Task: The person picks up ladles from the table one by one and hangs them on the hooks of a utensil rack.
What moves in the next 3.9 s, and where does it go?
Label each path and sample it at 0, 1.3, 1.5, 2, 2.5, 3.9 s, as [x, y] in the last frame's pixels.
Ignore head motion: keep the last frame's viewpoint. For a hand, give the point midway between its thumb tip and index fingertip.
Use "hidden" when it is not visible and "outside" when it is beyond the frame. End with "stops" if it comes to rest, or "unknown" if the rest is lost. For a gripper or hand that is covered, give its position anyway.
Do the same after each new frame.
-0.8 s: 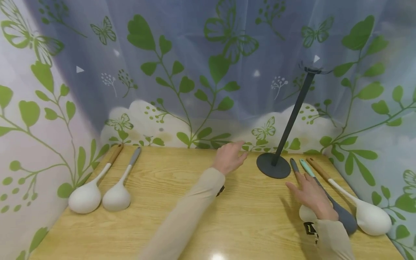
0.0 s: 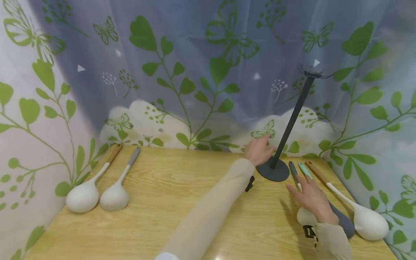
black utensil rack: [289, 130] [290, 128] [289, 130] [287, 129] [268, 127] [235, 136]
left hand: [271, 139] [287, 131] [287, 130] [282, 134] [266, 134] [236, 141]

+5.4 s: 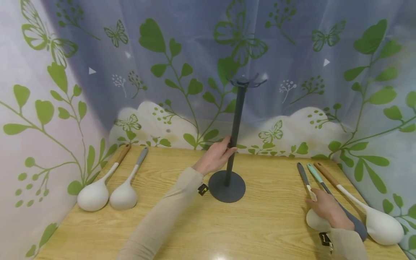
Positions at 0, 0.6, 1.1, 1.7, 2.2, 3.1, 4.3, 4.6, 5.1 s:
white ladle with dark gray handle: [310, 191] [311, 191] [312, 183] [309, 177] [297, 167] [287, 157] [267, 136] [266, 129] [261, 124]
left hand: [235, 147] [236, 146] [238, 140] [236, 138] [236, 139] [235, 123] [252, 85] stops
right hand: [303, 190] [306, 192] [307, 185] [305, 180] [296, 173] [281, 164] [261, 143] [260, 137] [254, 132]

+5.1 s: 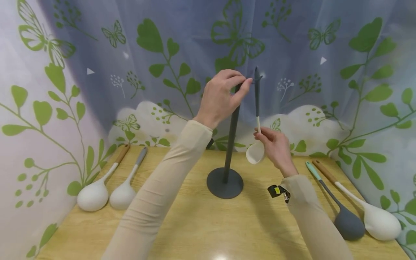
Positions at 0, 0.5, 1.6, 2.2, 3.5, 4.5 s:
white ladle with dark gray handle: [258, 122] [256, 120] [253, 119] [256, 115] [245, 122] [241, 124]
right hand: [252, 131] [252, 129] [248, 126] [255, 121] [240, 130] [236, 133]

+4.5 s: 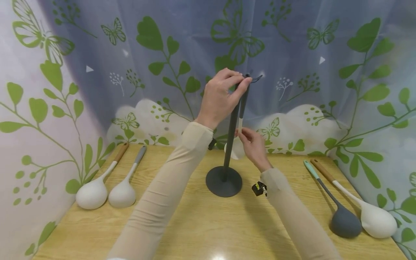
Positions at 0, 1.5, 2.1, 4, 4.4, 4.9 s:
dark ladle with mint handle: [328, 193] [328, 193] [328, 193] [319, 187] [305, 180] [297, 175]
right hand: [235, 132] [263, 149] [278, 165] [318, 188] [305, 185] [296, 178]

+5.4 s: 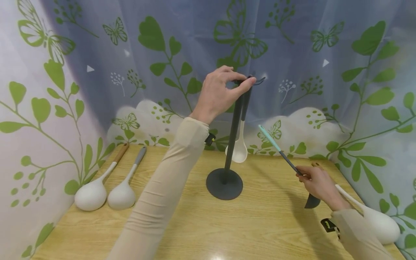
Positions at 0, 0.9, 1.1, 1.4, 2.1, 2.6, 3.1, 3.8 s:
dark ladle with mint handle: [291, 164] [276, 142] [274, 136] [274, 131] [273, 128] [273, 125] [269, 127] [264, 129]
right hand: [292, 170] [277, 154] [275, 150] [273, 147] [273, 144] [271, 142] [268, 142] [264, 145]

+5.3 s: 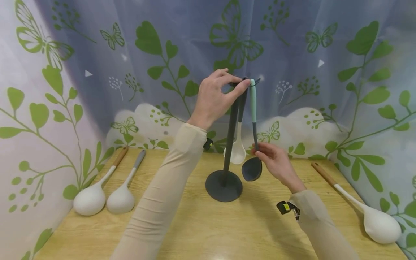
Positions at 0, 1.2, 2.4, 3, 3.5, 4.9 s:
right hand: [251, 147] [247, 147] [263, 154] [274, 159] [292, 168] [337, 190]

